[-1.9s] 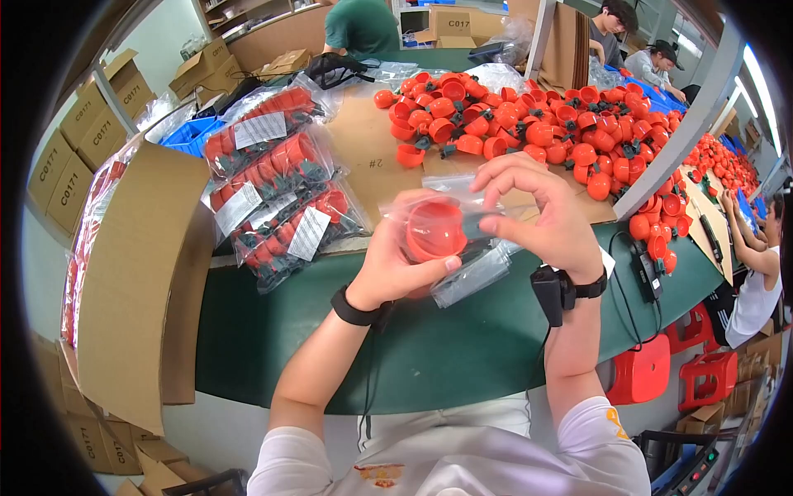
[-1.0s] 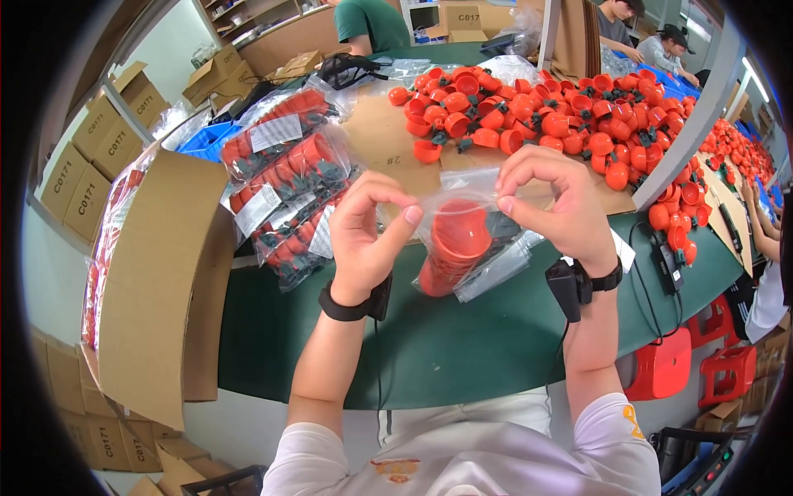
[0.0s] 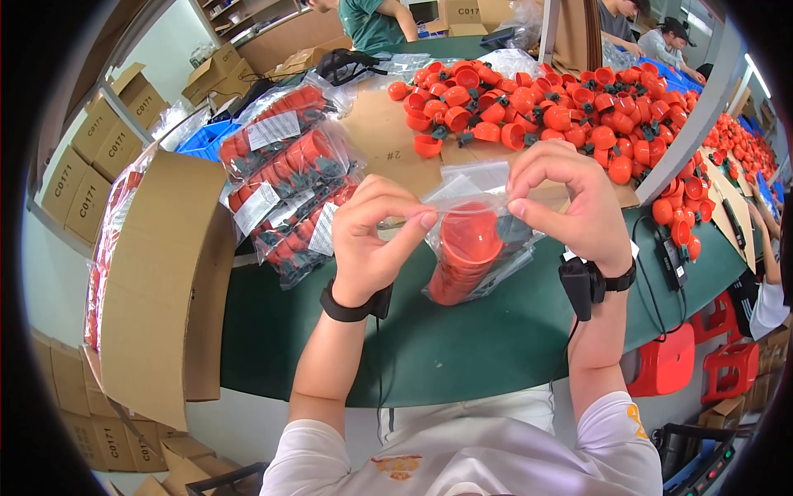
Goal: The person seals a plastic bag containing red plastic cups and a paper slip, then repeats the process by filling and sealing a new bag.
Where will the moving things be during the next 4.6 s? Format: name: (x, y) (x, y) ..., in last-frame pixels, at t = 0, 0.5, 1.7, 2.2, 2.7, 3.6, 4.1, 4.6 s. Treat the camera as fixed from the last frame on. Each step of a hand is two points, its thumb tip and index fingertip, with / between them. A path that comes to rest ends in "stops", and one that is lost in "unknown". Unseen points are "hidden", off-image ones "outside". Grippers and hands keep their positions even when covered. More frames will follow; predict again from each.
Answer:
labeled zip bag full of red cups: (471, 250) (469, 254) (463, 262) (461, 265) (458, 267) (454, 255) (477, 241) (476, 236)
left hand: (431, 218)/(425, 212) (447, 238)/(439, 209) (452, 238)/(446, 223) (454, 248)/(448, 226) (451, 240)/(450, 232) (429, 218)/(423, 211) (454, 239)/(433, 175) (474, 253)/(459, 197)
right hand: (515, 208)/(524, 202) (515, 213)/(523, 207) (508, 226)/(520, 216) (504, 234)/(514, 224) (500, 237)/(510, 227) (526, 215)/(540, 211) (539, 180)/(543, 182) (531, 169)/(532, 172)

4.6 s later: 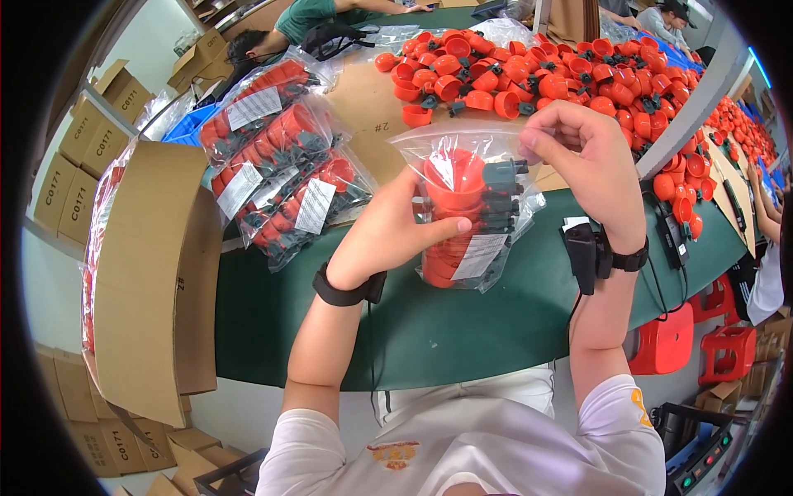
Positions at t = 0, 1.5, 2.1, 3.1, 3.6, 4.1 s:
labeled zip bag full of red cups: (468, 208) (383, 147) (374, 140) (382, 145) (369, 139) (375, 142)
left hand: (467, 227)/(449, 167) (326, 134)/(338, 116) (311, 134)/(325, 113) (338, 140)/(337, 113) (319, 135)/(329, 114) (306, 134)/(334, 115)
right hand: (527, 136)/(528, 139) (492, 220)/(502, 197) (492, 213)/(511, 203) (495, 215)/(509, 204) (484, 213)/(477, 161) (473, 221)/(457, 147)

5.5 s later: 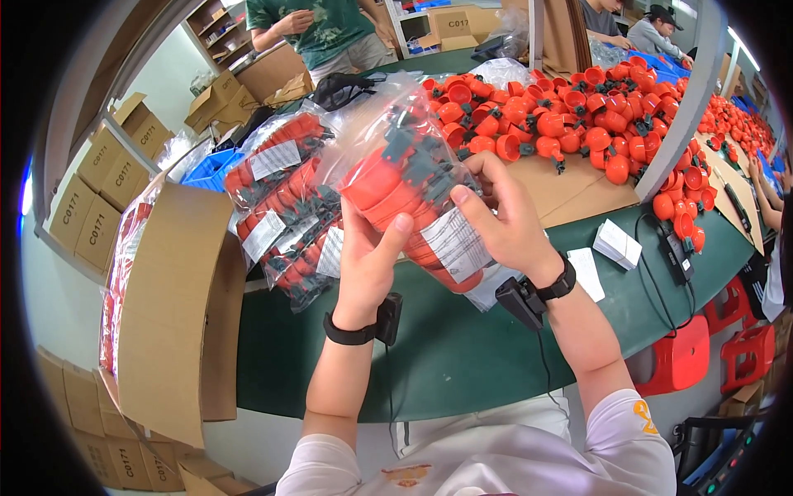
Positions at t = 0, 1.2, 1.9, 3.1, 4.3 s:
labeled zip bag full of red cups: (411, 192) (484, 194) (375, 187) (372, 177) (372, 177)
clear plastic zip bag: hidden hidden hidden (472, 270) (487, 259)
left hand: (406, 213)/(371, 167) (452, 275)/(434, 258) (462, 306)/(446, 269) (434, 293)/(439, 275) (476, 302)/(480, 273)
right hand: (455, 192)/(455, 179) (521, 149)/(508, 141) (402, 199)/(408, 174) (520, 249)/(510, 247) (514, 268)/(501, 251)

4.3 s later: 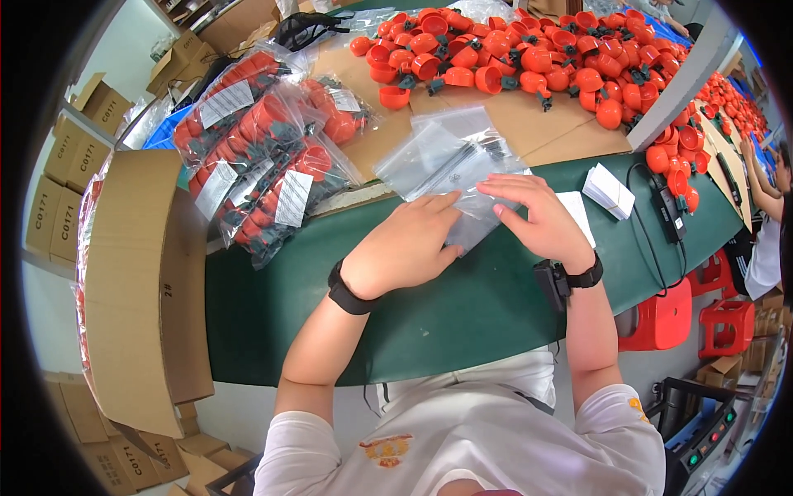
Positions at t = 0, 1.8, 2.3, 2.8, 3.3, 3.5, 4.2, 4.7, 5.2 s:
clear plastic zip bag: (468, 198) (427, 78) (538, 138) (476, 237) (413, 255) (402, 243) (346, 170) (350, 172) (357, 170)
left hand: (455, 248)/(459, 215) (410, 191)/(377, 85) (350, 147)/(338, 103) (452, 216)/(461, 207) (419, 220)/(433, 212) (413, 197)/(418, 173) (439, 193)/(422, 198) (428, 186)/(420, 202) (428, 194)/(423, 212)
right hand: (498, 210)/(483, 191) (493, 193)/(425, 235) (585, 149)/(569, 153) (550, 216)/(511, 220) (475, 193)/(465, 193) (472, 177)/(474, 185) (442, 189)/(450, 185) (437, 201)/(454, 191) (438, 212)/(460, 207)

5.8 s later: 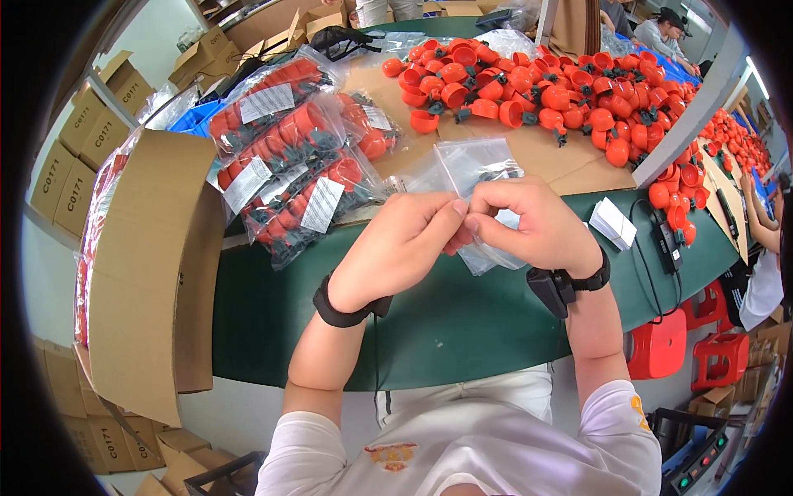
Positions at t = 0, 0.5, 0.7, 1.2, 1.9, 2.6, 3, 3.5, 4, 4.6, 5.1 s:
clear plastic zip bag: (434, 188) (449, 190) (454, 191) (455, 179) (473, 186) (452, 183) (463, 180) (473, 179) (498, 221) (419, 216) (436, 251)
left hand: (461, 205)/(461, 234) (469, 223)/(466, 235) (470, 220)/(472, 241) (467, 202)/(446, 223) (421, 214)/(403, 215) (429, 207)/(405, 213) (420, 199)/(399, 211) (423, 202)/(407, 217) (449, 210)/(447, 138) (322, 171)/(343, 171) (430, 200)/(435, 194)
right hand: (472, 225)/(483, 227) (477, 223)/(489, 243) (482, 213)/(493, 238) (482, 208)/(504, 217) (523, 192)/(544, 199) (485, 214)/(510, 226) (515, 195)/(536, 213) (533, 187)/(551, 212) (546, 233)/(563, 244) (566, 126)/(562, 124) (550, 149)/(551, 128)

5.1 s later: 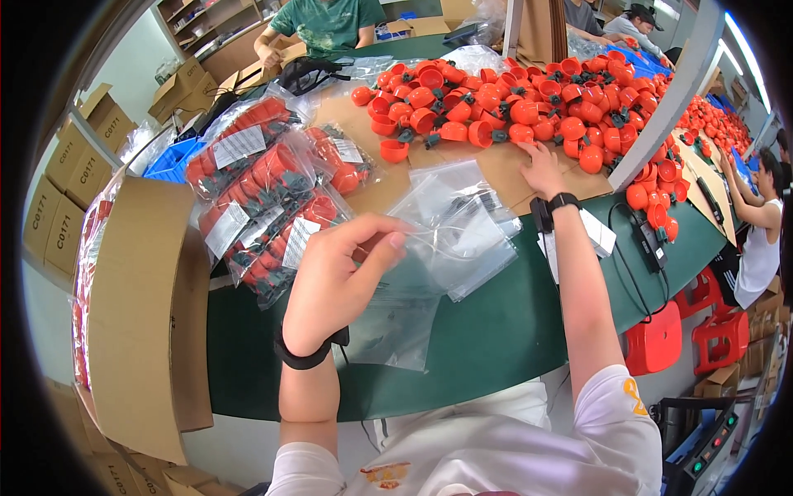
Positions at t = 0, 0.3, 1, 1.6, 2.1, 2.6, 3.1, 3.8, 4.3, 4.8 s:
clear plastic zip bag: (406, 288) (401, 292) (408, 300) (426, 291) (442, 280) (447, 272) (457, 268) (414, 244) (413, 235) (439, 260)
red plastic cup with dark valve: (522, 134) (522, 134) (460, 241) (447, 245) (438, 266) (425, 259) (446, 266) (395, 248) (391, 249) (422, 268)
red plastic cup with dark valve: (481, 134) (481, 134) (481, 134) (481, 134) (481, 134) (481, 134) (481, 134) (470, 141) (482, 136) (456, 254)
left hand: (396, 240)/(401, 232) (395, 237)/(401, 230) (418, 238)/(422, 218) (447, 274)/(406, 171) (467, 284)/(404, 169) (453, 281)/(409, 187) (459, 291)/(418, 188) (416, 266)/(364, 173) (421, 263)/(365, 165) (444, 296)/(417, 183)
right hand: (521, 164)/(520, 143) (532, 152)/(537, 143) (490, 196)/(502, 195) (479, 214)/(493, 202) (481, 227)/(485, 215) (476, 232)/(485, 231) (457, 331)/(465, 287) (472, 156)/(479, 138) (503, 167)/(509, 140) (510, 257)/(492, 230)

